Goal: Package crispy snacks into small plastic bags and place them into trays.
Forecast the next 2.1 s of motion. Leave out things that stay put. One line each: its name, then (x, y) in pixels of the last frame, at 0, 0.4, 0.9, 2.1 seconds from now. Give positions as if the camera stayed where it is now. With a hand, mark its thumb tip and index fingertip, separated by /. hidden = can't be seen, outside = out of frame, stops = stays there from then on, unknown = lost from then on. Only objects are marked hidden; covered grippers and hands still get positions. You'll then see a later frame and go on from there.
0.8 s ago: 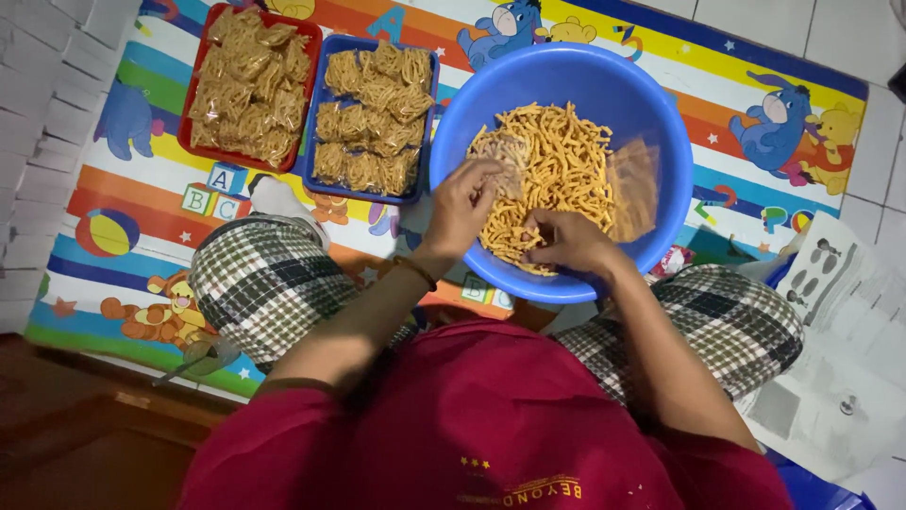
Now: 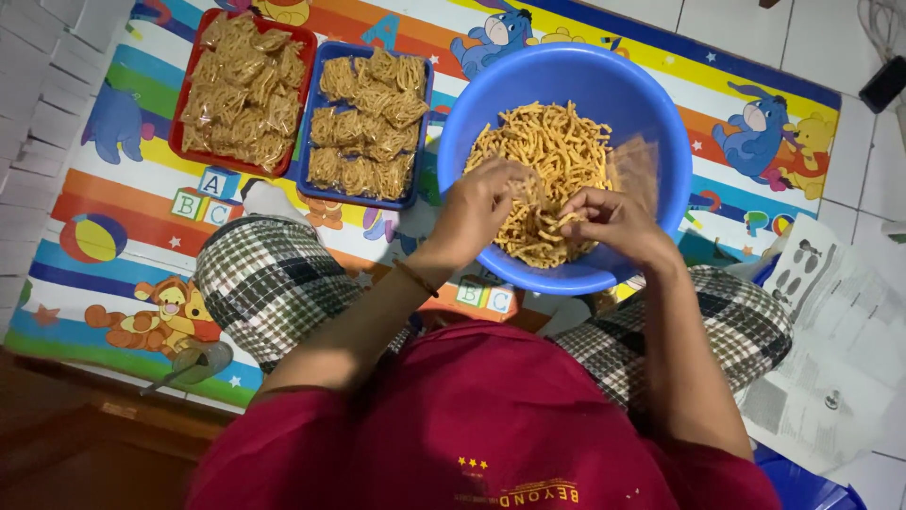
small clear plastic snack bag: (522, 194) (545, 206) (552, 205) (541, 175)
handful of crispy snack sticks: (568, 218) (587, 210) (571, 199) hidden
left hand: (507, 189)/(527, 176) (523, 212)/(545, 195) (534, 212)/(553, 193) (528, 190)/(549, 154)
right hand: (567, 234)/(563, 214) (593, 224)/(590, 198) (568, 213)/(568, 192) (577, 228)/(569, 220)

